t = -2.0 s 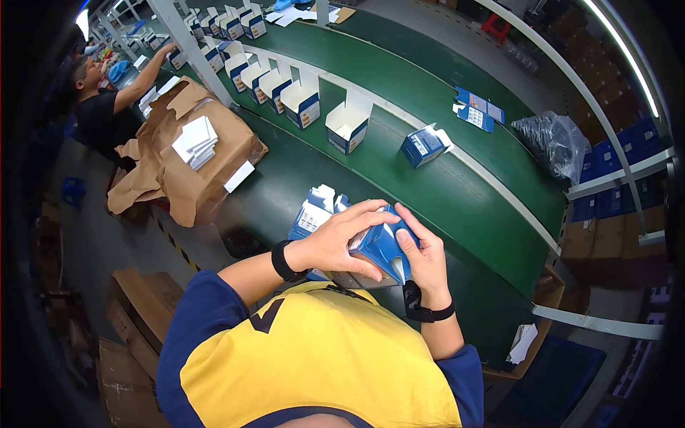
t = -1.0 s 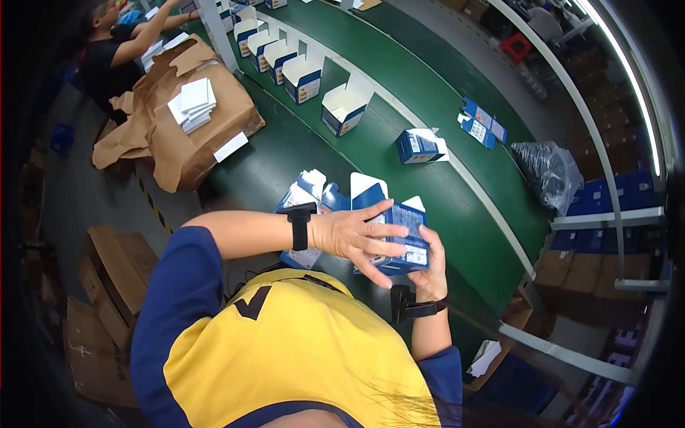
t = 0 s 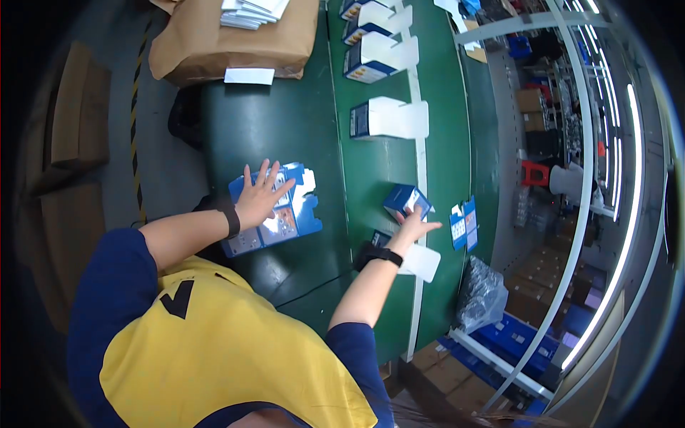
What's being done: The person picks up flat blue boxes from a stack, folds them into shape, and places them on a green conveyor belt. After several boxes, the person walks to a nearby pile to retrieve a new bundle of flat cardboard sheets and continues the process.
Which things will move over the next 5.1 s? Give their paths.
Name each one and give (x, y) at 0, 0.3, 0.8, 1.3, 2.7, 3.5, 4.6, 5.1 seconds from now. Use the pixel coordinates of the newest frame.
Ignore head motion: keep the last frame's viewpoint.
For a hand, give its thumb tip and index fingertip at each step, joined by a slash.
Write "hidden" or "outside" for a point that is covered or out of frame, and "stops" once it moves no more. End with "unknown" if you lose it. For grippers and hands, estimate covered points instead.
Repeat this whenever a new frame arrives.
blue folding carton: (407, 203) (414, 201) (422, 228) stops
blue folding carton: (274, 212) (274, 212) (274, 220) (296, 274) outside outside (363, 423) (408, 274)
left hand: (270, 215)/(292, 179) (271, 218)/(291, 181) (270, 210)/(291, 180) (318, 203)/(314, 180) (298, 314)/(353, 332) (290, 357)/(354, 349) (295, 328)/(337, 353) (268, 176)/(277, 141)
right hand: (415, 204)/(434, 220) (413, 199)/(430, 202) (317, 234)/(332, 230) (292, 262)/(323, 251) (312, 379)/(377, 321) (327, 362)/(371, 345) (371, 332)/(374, 302) (373, 252)/(405, 262)

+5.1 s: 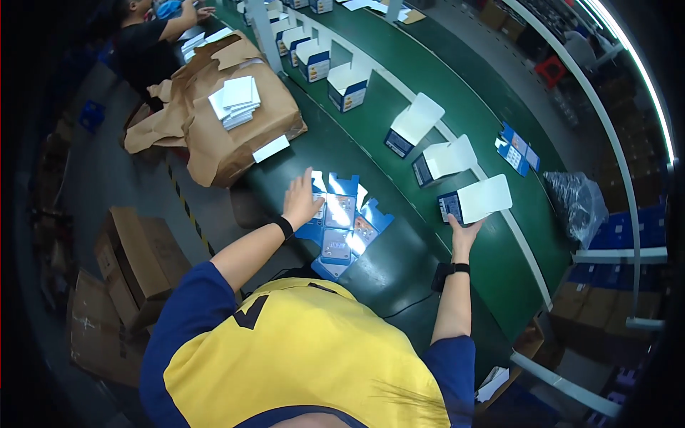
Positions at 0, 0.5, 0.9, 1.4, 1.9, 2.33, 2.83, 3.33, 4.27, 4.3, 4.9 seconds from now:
blue folding carton: (330, 217) (368, 221) (388, 230) (434, 259) (430, 285) (437, 291) (434, 283) (427, 290) (429, 282) (424, 279) (477, 211)
left hand: (325, 204)/(315, 174) (341, 217)/(342, 200) (392, 214)/(390, 174) (396, 295)/(424, 238) (398, 275)/(434, 243) (405, 312)/(442, 294) (408, 312)/(432, 274) (405, 316)/(446, 272) (409, 295)/(445, 302) (408, 286)/(441, 298) (355, 233)/(344, 208)
right hand: (448, 218)/(482, 209) (385, 235)/(412, 223) (373, 261)/(386, 243) (420, 284)/(489, 253) (417, 306)/(466, 249) (465, 293)/(479, 247) (446, 269)/(463, 247) (428, 282)/(456, 245) (474, 274)/(468, 250) (462, 272)/(450, 251) (427, 233)/(454, 227)

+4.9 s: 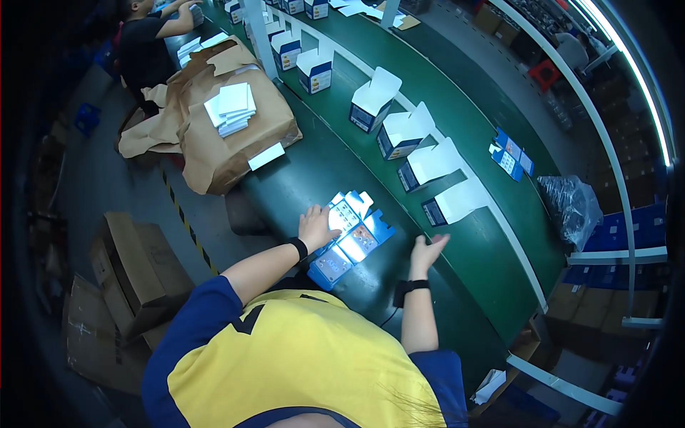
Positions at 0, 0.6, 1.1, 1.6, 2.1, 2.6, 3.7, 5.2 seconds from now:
blue folding carton: (351, 235) (376, 224) (431, 264) (426, 286) (442, 293) (434, 299) (439, 315) (500, 248)
left hand: (337, 234)/(327, 209) (378, 195)/(375, 188) (400, 305)/(419, 251) (393, 282)/(416, 226) (400, 307)/(433, 270) (405, 320)/(434, 286) (414, 332)/(453, 276) (351, 236)/(339, 223)
right hand: (413, 237)/(441, 232) (364, 268)/(387, 248) (416, 282)/(471, 249) (413, 327)/(461, 254) (453, 296)/(482, 257) (443, 296)/(467, 259) (477, 305)/(479, 258) (378, 254)/(395, 246)

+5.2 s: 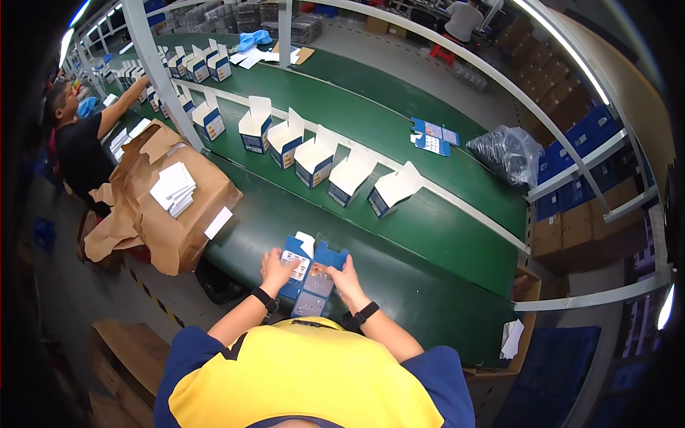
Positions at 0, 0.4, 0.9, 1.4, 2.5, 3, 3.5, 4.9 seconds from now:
blue folding carton: (310, 274) (339, 258) (370, 265) (384, 269) (383, 286) (399, 288) (390, 272) (437, 215)
blue folding carton: hidden (315, 266) (315, 266) (315, 266) (315, 266) (315, 266) (315, 266) (372, 261)
left hand: (296, 261)/(283, 255) (322, 240)/(321, 226) (356, 296)/(363, 238) (372, 305)/(382, 253) (370, 318)/(382, 253) (386, 318)/(379, 247) (377, 291)/(404, 299) (358, 239)/(350, 226)
right hand: (325, 268)/(341, 256) (330, 285)/(354, 248) (375, 297)/(419, 239) (403, 274)/(420, 233) (365, 285)/(366, 245) (427, 260)/(415, 227) (421, 259)/(388, 260) (367, 285)/(372, 271)

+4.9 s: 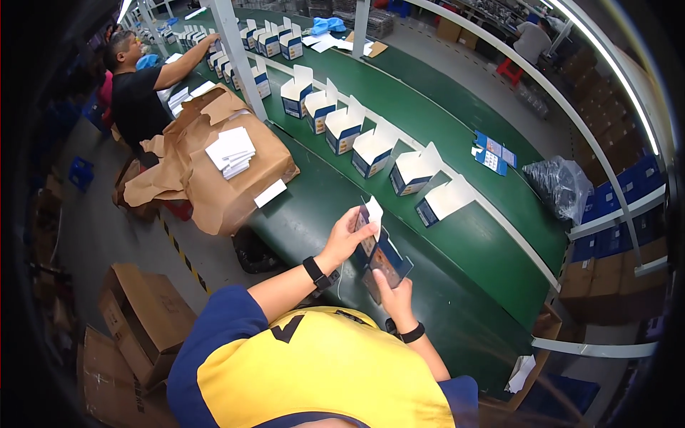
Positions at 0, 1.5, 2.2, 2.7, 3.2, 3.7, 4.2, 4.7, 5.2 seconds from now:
blue folding carton: (380, 249) (431, 272) (422, 277) (408, 278) (425, 286) (417, 279) (442, 202) (434, 193) (434, 193)
left hand: (372, 224)/(370, 210) (405, 287)/(421, 248) (409, 310)/(424, 275) (404, 311)/(429, 260) (411, 315)/(429, 250) (404, 298)/(437, 281) (345, 301)/(359, 272) (340, 301)/(348, 289) (341, 394)/(356, 402)
right hand: (371, 276)/(381, 263) (431, 303)/(466, 244) (434, 272)/(454, 235) (410, 277)/(423, 242) (467, 265)/(459, 240) (449, 269)/(433, 259) (432, 221)/(459, 202) (431, 318)/(447, 313) outside

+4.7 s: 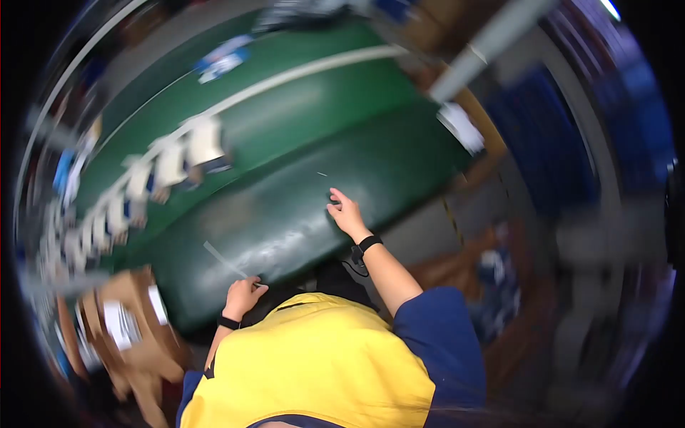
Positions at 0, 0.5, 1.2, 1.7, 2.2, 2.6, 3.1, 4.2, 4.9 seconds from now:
bundle of flat blue cartons: hidden (493, 330) (493, 330) (490, 333) (490, 345) (505, 342) (440, 302) (219, 256) (198, 261)
left hand: (266, 292)/(259, 277) (364, 333)/(381, 322) (488, 300)/(477, 298) (480, 315)/(473, 318) (479, 344)/(480, 331) (479, 353)/(486, 336) (404, 338)/(399, 299) (227, 303)/(238, 289) (203, 245)/(192, 243)
right hand: (332, 207)/(338, 187) (413, 373)/(413, 370) (480, 345)/(470, 342) (485, 346)/(479, 338) (477, 357)/(471, 356) unknown

